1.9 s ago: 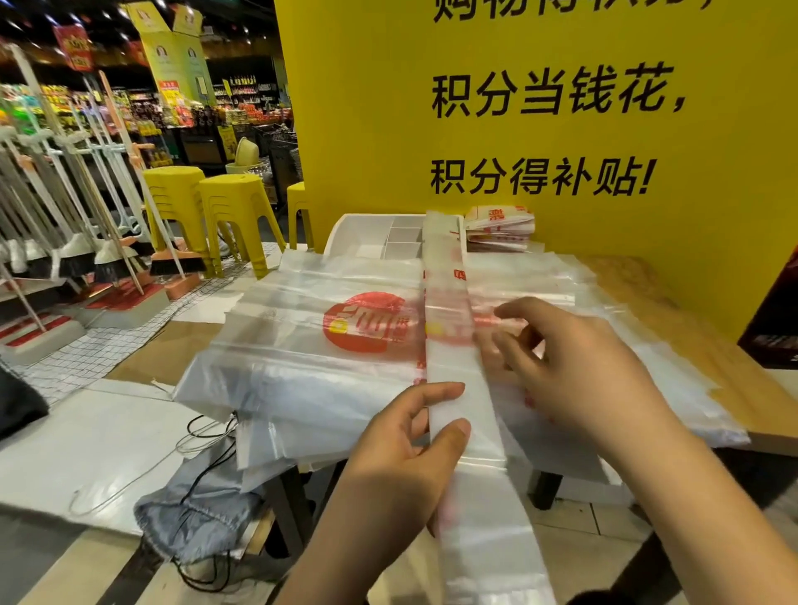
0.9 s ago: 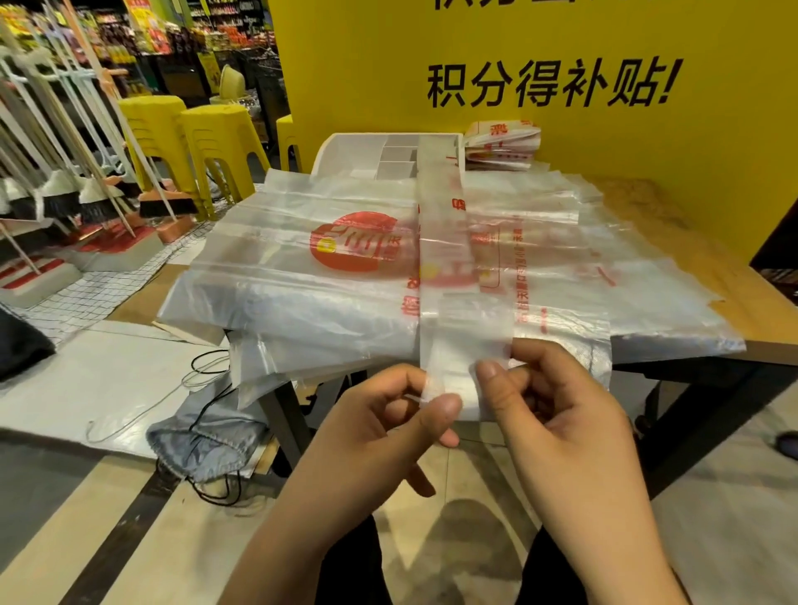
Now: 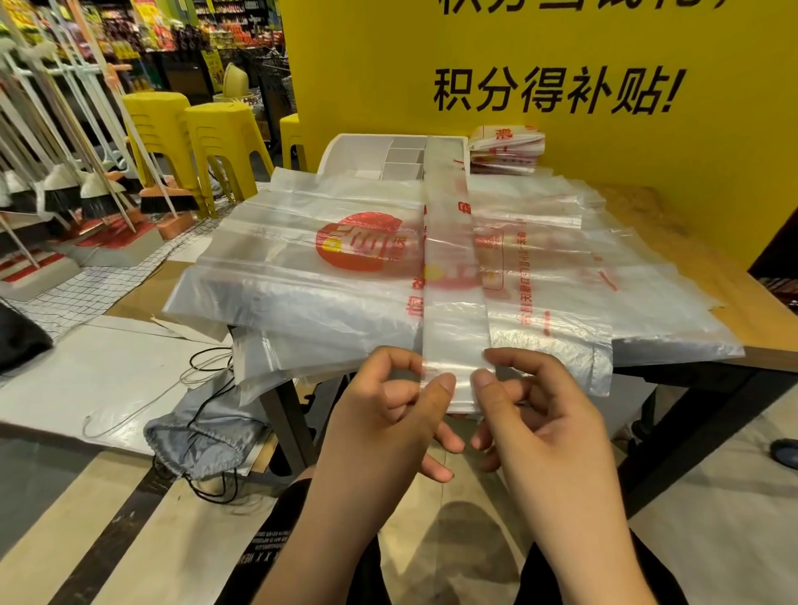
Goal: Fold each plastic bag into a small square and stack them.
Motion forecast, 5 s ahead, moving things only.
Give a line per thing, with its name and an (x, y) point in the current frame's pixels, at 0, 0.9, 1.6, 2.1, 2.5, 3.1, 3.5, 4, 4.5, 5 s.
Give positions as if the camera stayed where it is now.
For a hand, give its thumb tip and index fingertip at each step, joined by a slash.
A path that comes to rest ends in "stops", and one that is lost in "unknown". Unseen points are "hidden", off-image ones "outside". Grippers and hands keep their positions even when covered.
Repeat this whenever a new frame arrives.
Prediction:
translucent plastic bag with red print: (451, 277) (454, 276) (457, 287) (452, 275) (448, 277) (455, 263) (451, 260) (446, 260) (436, 265) (456, 267)
left hand: (450, 374)/(435, 379) (442, 373)/(442, 364) (431, 401)/(471, 342) (419, 352)/(446, 332) (438, 349)/(432, 330) (435, 326)/(423, 338) (424, 326)/(408, 335) (423, 320)/(414, 310) (427, 312)/(448, 304) (418, 302)/(444, 291)
right hand: (479, 379)/(484, 360) (470, 377)/(480, 352) (492, 406)/(503, 347) (489, 396)/(509, 319) (478, 367)/(474, 353) (472, 324)/(470, 355) (469, 325)/(480, 346) (474, 317)/(472, 350) (468, 316)/(487, 281) (464, 303)/(484, 269)

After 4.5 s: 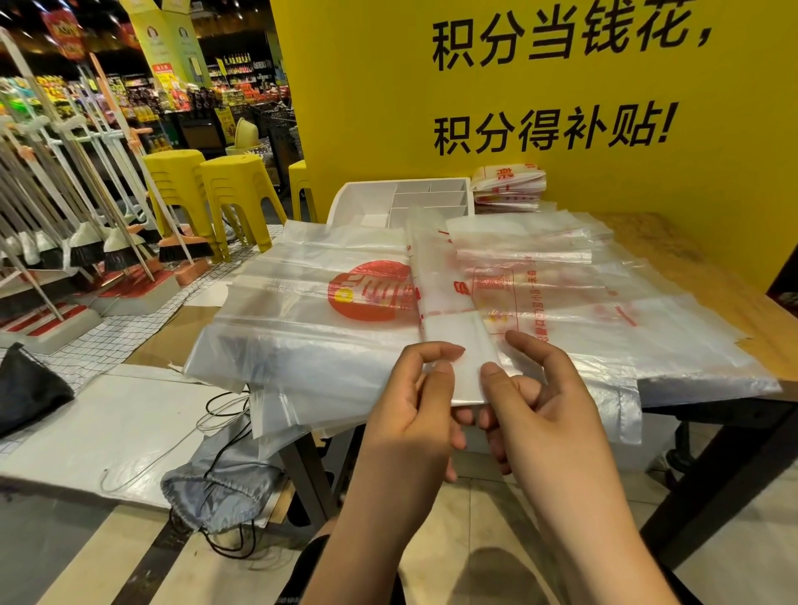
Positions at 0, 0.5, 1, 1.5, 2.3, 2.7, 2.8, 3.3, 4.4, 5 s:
translucent plastic bag with red print: (449, 314) (470, 319) (516, 285) (538, 289) (517, 299) (513, 299) (522, 297) (501, 323) (481, 301) (475, 301)
left hand: (443, 363)/(464, 354) (434, 354)/(459, 342) (413, 293)/(425, 289) (444, 328)/(439, 286) (449, 330)/(446, 292) (494, 353)/(467, 312) (485, 354)/(471, 315) (436, 354)/(450, 319) (464, 325)/(460, 291) (474, 336)/(465, 305)
right hand: (486, 365)/(501, 327) (481, 356)/(499, 319) (445, 337)/(431, 307) (451, 323)/(433, 299) (522, 318)/(509, 282) (499, 375)/(491, 355) (510, 371)/(501, 354) (534, 389)/(508, 365) (498, 319)/(508, 295) (493, 328)/(496, 315)

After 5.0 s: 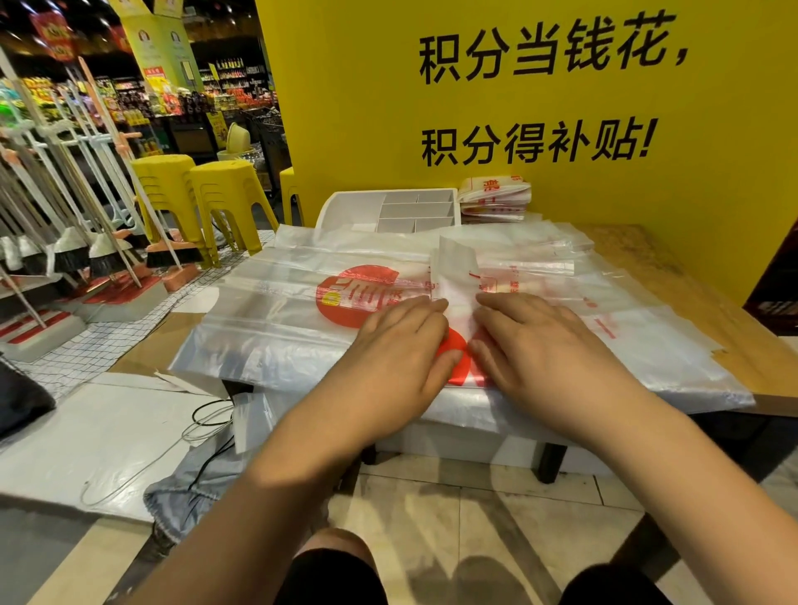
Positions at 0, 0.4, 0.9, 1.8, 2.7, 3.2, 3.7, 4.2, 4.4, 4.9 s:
translucent plastic bag with red print: (459, 314) (460, 314) (461, 316) (466, 327) (463, 302) (456, 297) (455, 316) (454, 310) (449, 308) (462, 311)
left hand: (457, 350)/(449, 318) (459, 381)/(448, 326) (461, 385)/(449, 324) (445, 367)/(462, 322) (439, 332)/(439, 331) (446, 311)/(421, 335) (448, 313)/(445, 289) (454, 329)/(447, 296) (422, 305)/(449, 286) (442, 303)/(447, 293)
right hand: (475, 342)/(480, 328) (494, 376)/(470, 314) (491, 381)/(472, 316) (497, 362)/(477, 340) (479, 316)/(467, 315) (480, 299)/(478, 298) (472, 308)/(477, 299) (470, 327)/(460, 287) (482, 304)/(481, 302) (482, 313)/(470, 293)

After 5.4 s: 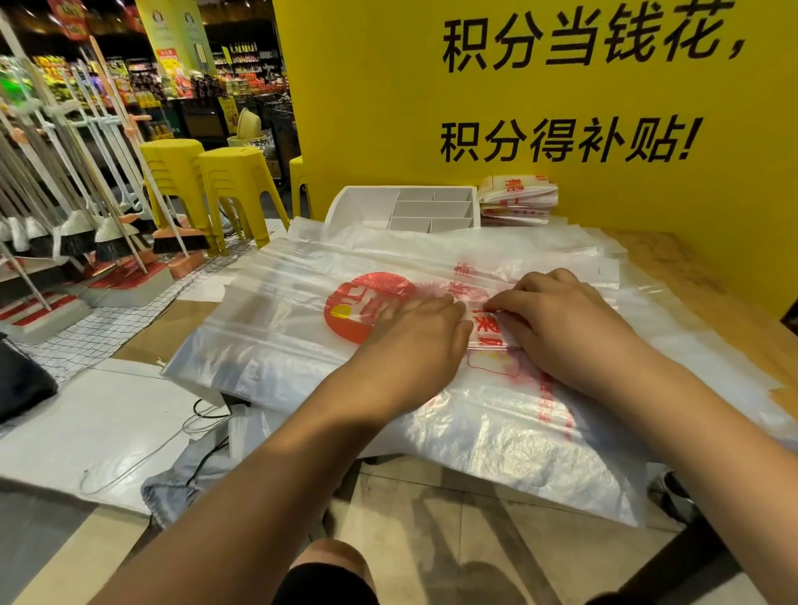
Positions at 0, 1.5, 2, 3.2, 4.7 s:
translucent plastic bag with red print: (484, 329) (530, 282) (627, 224) (618, 231) (618, 231)
translucent plastic bag with red print: (418, 289) (418, 289) (418, 289) (464, 340) (459, 321)
left hand: (468, 318)/(467, 300) (484, 278)/(484, 245) (543, 358)/(533, 305) (447, 402)/(451, 336) (337, 335)/(355, 336)
right hand: (498, 314)/(482, 298) (579, 261)/(578, 262) (653, 209)/(678, 214) (539, 484)/(538, 396) (530, 353)/(527, 346)

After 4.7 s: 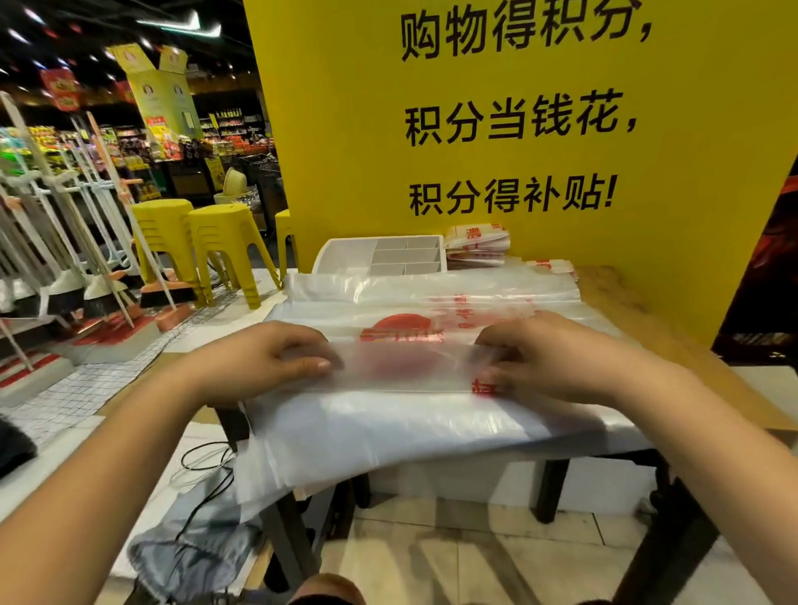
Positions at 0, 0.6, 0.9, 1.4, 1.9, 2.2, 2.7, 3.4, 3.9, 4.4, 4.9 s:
translucent plastic bag with red print: (418, 343) (421, 341) (427, 335) (438, 336) (450, 341) (444, 341) (437, 332) (438, 329) (442, 334) (453, 333) (445, 336)
left hand: (324, 365)/(339, 365) (360, 367)/(383, 322) (419, 403)/(421, 357) (376, 377)/(383, 345) (389, 387)/(394, 360) (369, 377)/(392, 357) (362, 346)/(361, 346) (426, 373)/(425, 335) (394, 375)/(386, 337) (396, 372)/(396, 340) (375, 358)/(388, 346)
right hand: (483, 370)/(481, 364) (465, 360)/(460, 333) (434, 394)/(419, 364) (538, 383)/(530, 346) (515, 393)/(531, 347) (494, 400)/(487, 369) (513, 349)/(514, 347) (449, 367)/(434, 334) (522, 354)/(505, 332) (531, 377)/(547, 341) (516, 374)/(510, 357)

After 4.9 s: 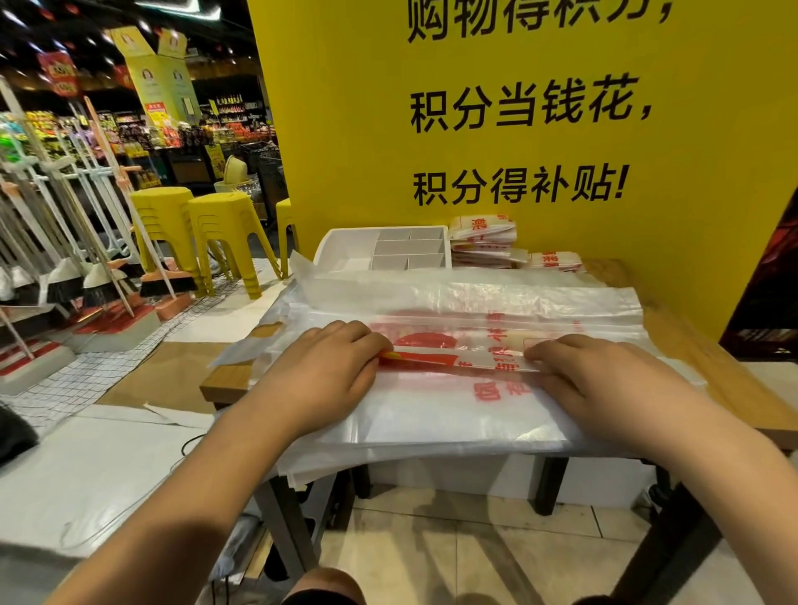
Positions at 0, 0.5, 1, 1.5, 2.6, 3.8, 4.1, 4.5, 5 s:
left hand: (380, 352)/(393, 339) (382, 309)/(381, 313) (359, 335)/(364, 317) (381, 343)/(386, 311) (393, 360)/(378, 319) (396, 307)/(397, 293) (376, 309)/(383, 294) (355, 277)/(349, 289) (356, 330)/(344, 309)
right hand: (525, 370)/(519, 352) (507, 304)/(509, 309) (494, 333)/(488, 324) (474, 342)/(460, 329) (534, 355)/(556, 323) (509, 322)/(508, 304) (506, 329)/(497, 317) (507, 328)/(492, 320) (509, 327)/(491, 321)

